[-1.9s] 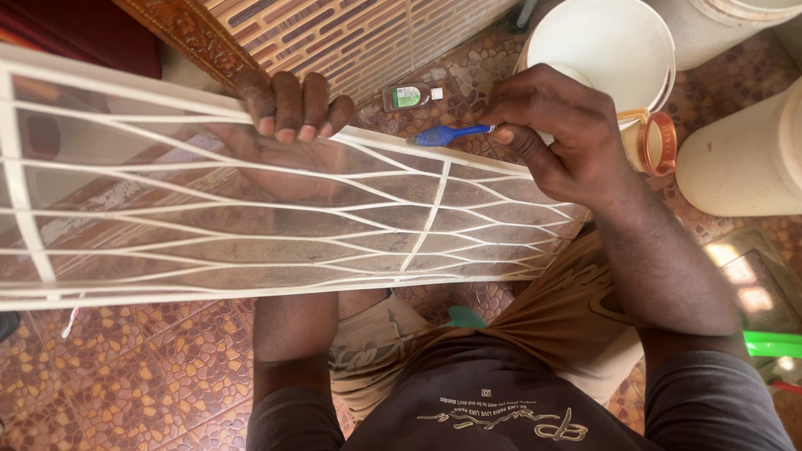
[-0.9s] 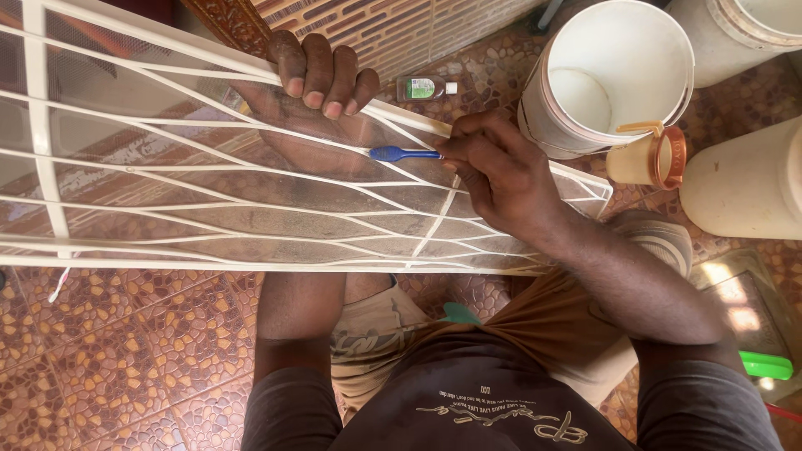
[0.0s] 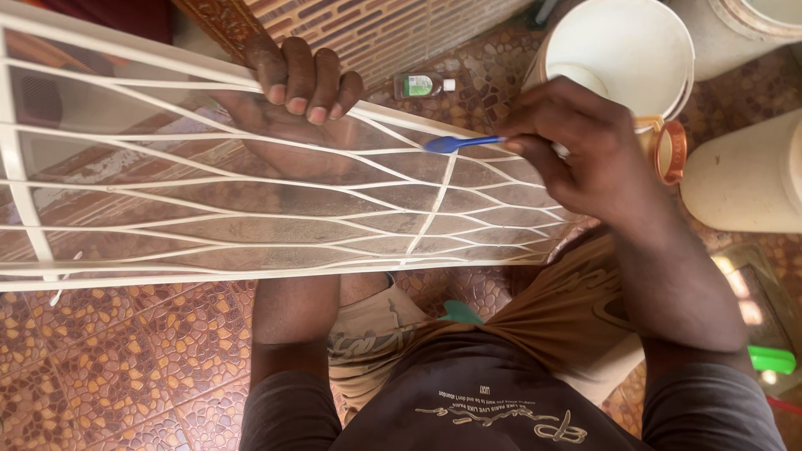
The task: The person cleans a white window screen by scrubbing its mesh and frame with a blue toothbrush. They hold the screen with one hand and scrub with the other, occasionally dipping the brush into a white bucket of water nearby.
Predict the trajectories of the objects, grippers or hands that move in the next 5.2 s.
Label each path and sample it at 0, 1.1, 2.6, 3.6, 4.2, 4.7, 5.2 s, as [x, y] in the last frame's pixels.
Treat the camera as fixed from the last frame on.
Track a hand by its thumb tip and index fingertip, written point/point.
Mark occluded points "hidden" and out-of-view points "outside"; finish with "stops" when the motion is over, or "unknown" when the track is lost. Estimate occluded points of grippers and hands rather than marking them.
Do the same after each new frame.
white lattice window screen: [276, 190] [282, 188] [264, 186] [255, 186] [257, 187] [257, 183] [263, 183]
blue toothbrush: [504, 139] [484, 134] [517, 125] [490, 153] [485, 154] [517, 123] [496, 147]
left hand: [207, 80]/[276, 102] [223, 80]/[288, 104] [177, 87]/[242, 102] [160, 82]/[229, 98] [176, 79]/[248, 104] [168, 82]/[238, 97] [172, 81]/[245, 99]
right hand: [505, 142]/[500, 137] [470, 144]/[464, 144] [514, 137]/[505, 131] [482, 152]/[476, 148] [476, 161]/[468, 158] [504, 133]/[496, 132] [490, 142]/[484, 146]

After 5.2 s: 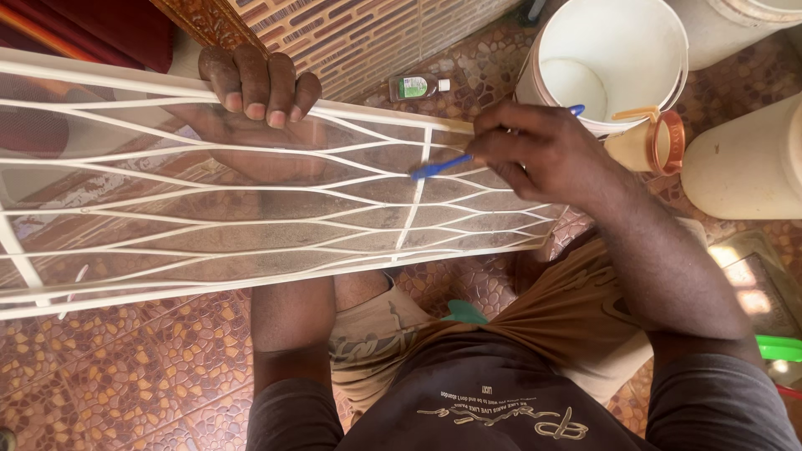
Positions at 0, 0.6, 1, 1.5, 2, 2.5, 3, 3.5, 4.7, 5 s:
blue toothbrush: [486, 148] [494, 130] [487, 129] [489, 140] [491, 122] [491, 120] [500, 102] [564, 54] [566, 71] [549, 61]
left hand: [163, 99]/[233, 113] [164, 100]/[233, 114] [164, 99]/[232, 111] [163, 99]/[231, 112] [173, 103]/[234, 116] [171, 104]/[234, 119] [179, 96]/[243, 114] [165, 97]/[234, 110] [181, 99]/[240, 111] [180, 100]/[241, 111]
right hand: [480, 144]/[474, 147] [482, 134]/[483, 133] [470, 135]/[475, 131] [474, 147]/[477, 143] [476, 128]/[474, 118] [480, 126]/[477, 116] [507, 101]/[492, 98] [574, 41]/[549, 76] [558, 11]/[560, 69] [540, 39]/[526, 66]

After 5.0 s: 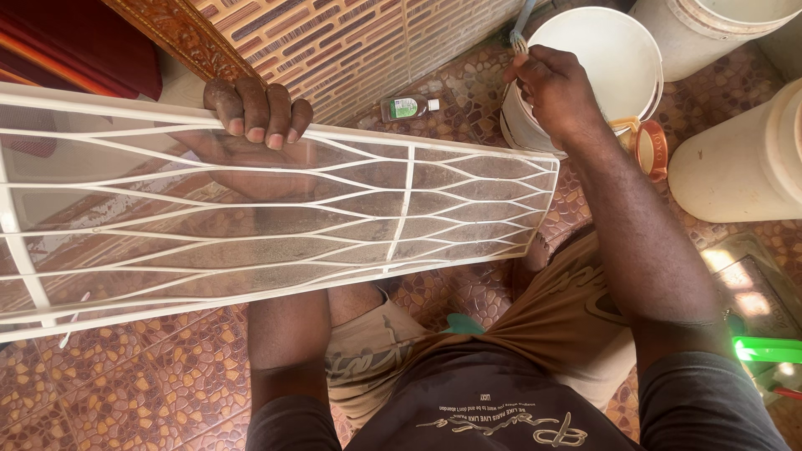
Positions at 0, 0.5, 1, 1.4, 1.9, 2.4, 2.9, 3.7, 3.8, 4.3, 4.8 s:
white lattice window screen: [248, 209] [248, 211] [248, 211] [248, 211] [248, 210] [249, 211] [252, 214] [218, 224] [214, 222] [227, 191] [249, 183]
blue toothbrush: [529, 75] [539, 61] [526, 68] [518, 66] [510, 92] [509, 76] [500, 97] [486, 139] [487, 131] [545, 86] [514, 70]
left hand: [178, 125]/[236, 133] [171, 123]/[230, 134] [169, 129]/[228, 136] [173, 130]/[231, 137] [166, 126]/[232, 135] [166, 128]/[231, 136] [165, 127]/[228, 136] [109, 139]/[166, 140] [143, 130]/[204, 138] [292, 83]/[360, 113] [287, 71]/[340, 67]
right hand: [519, 55]/[507, 80] [513, 71]/[520, 75] [488, 72]/[516, 79] [502, 52]/[505, 20] [513, 51]/[500, 46] [498, 69]/[513, 55] [479, 89]/[483, 82] [464, 148]/[472, 152] [464, 145]/[473, 147] [530, 43]/[543, 45] [489, 76]/[492, 14]

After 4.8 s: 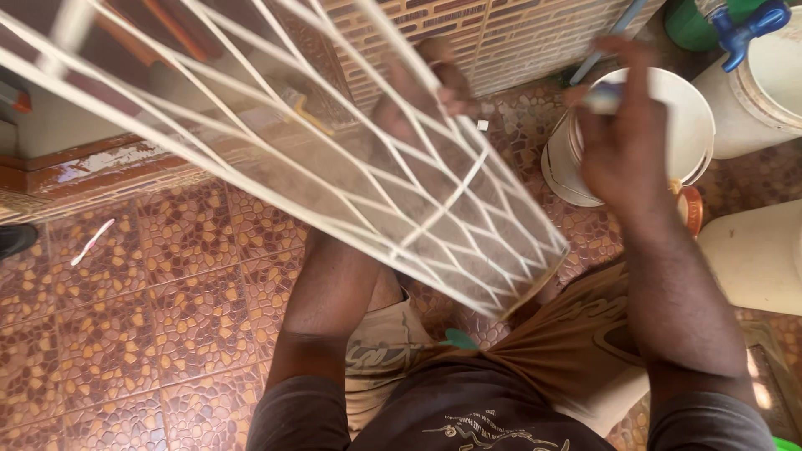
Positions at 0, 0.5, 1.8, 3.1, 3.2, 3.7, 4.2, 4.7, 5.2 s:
white lattice window screen: [320, 140] [316, 137] [301, 128] [293, 134] [295, 140] [289, 136] stops
blue toothbrush: [606, 100] [496, 185] [466, 165] [465, 149] [474, 152] [470, 131] [486, 142] [488, 151] [510, 156]
left hand: [387, 44]/[440, 54] [353, 49]/[399, 82] [363, 34]/[406, 57] [321, 31]/[355, 55] [335, 33]/[360, 50] [324, 26]/[357, 49] [317, 37]/[352, 52] [313, 33]/[353, 61] [322, 40]/[354, 63]
right hand: [579, 99]/[602, 42] [465, 189]/[453, 180] [444, 164]/[428, 154] [430, 168]/[414, 145] [436, 168]/[417, 155] [440, 154]/[422, 152] [450, 174]/[439, 173] [447, 171]/[430, 171] [487, 173]/[459, 180]

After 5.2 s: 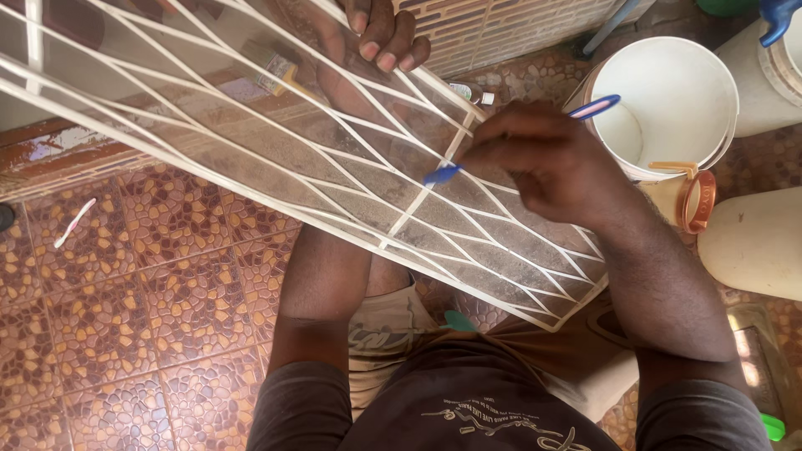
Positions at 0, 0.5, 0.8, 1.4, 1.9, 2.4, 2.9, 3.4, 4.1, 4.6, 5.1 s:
white lattice window screen: [282, 118] [289, 115] [288, 113] [287, 115] [285, 111] [284, 112] [288, 113] [290, 112] [288, 118] [294, 104] [283, 108]
blue toothbrush: [520, 139] [537, 135] [534, 134] [495, 155] [485, 144] [500, 131] [498, 106] [521, 98] [651, 103] [698, 352] [626, 214]
left hand: [320, 6]/[356, 33] [325, 23]/[357, 31] [322, 6]/[356, 28] [321, 11]/[353, 31] [323, 17]/[355, 26] [320, 2]/[359, 25] [328, 8]/[362, 29] [332, 4]/[366, 30] [336, 8]/[370, 35] [329, 6]/[364, 27] [334, 10]/[374, 27]
right hand: [495, 157]/[465, 164] [500, 139]/[471, 150] [496, 136]/[474, 140] [466, 169]/[450, 175] [453, 162]/[437, 159] [465, 156]/[443, 153] [452, 133]/[431, 133] [491, 127]/[450, 128] [585, 140]/[613, 112] [701, 403]/[592, 271] [569, 274]/[577, 143]

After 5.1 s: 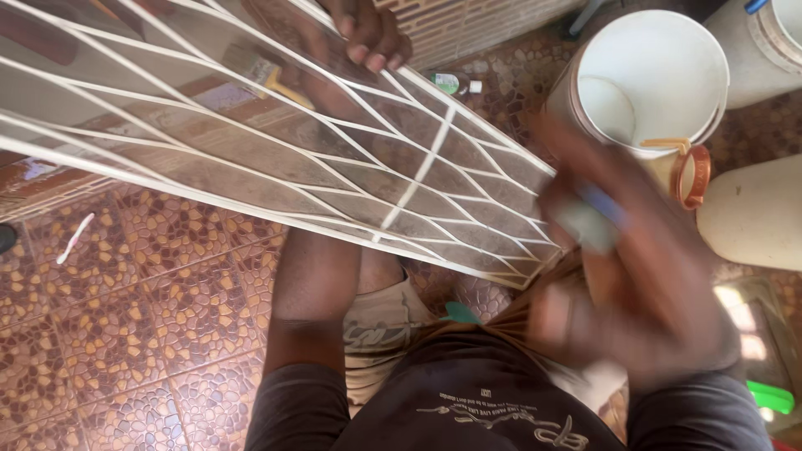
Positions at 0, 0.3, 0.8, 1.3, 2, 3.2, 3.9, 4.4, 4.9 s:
white lattice window screen: [263, 120] [299, 121] [332, 130] [371, 79] [453, 40] [431, 45] [410, 62] [421, 63] [423, 66]
blue toothbrush: [595, 203] [497, 126] [483, 93] [510, 91] [523, 103] [501, 114] [400, 139] [420, 162] [403, 145]
left hand: [307, 20]/[346, 34] [327, 30]/[379, 8] [353, 10]/[427, 6] [278, 16]/outside [383, 48]/[385, 83] [374, 48]/[372, 79] [345, 62]/[349, 92] [360, 55]/[356, 86] [361, 55]/[360, 91]
right hand: [545, 265]/[544, 136] [493, 138]/[474, 114] [465, 114]/[469, 103] [490, 101]/[487, 106] [505, 99]/[504, 92] [507, 132]/[504, 111] [404, 151]/[399, 149] [424, 171]/[415, 178] [406, 154]/[398, 165]

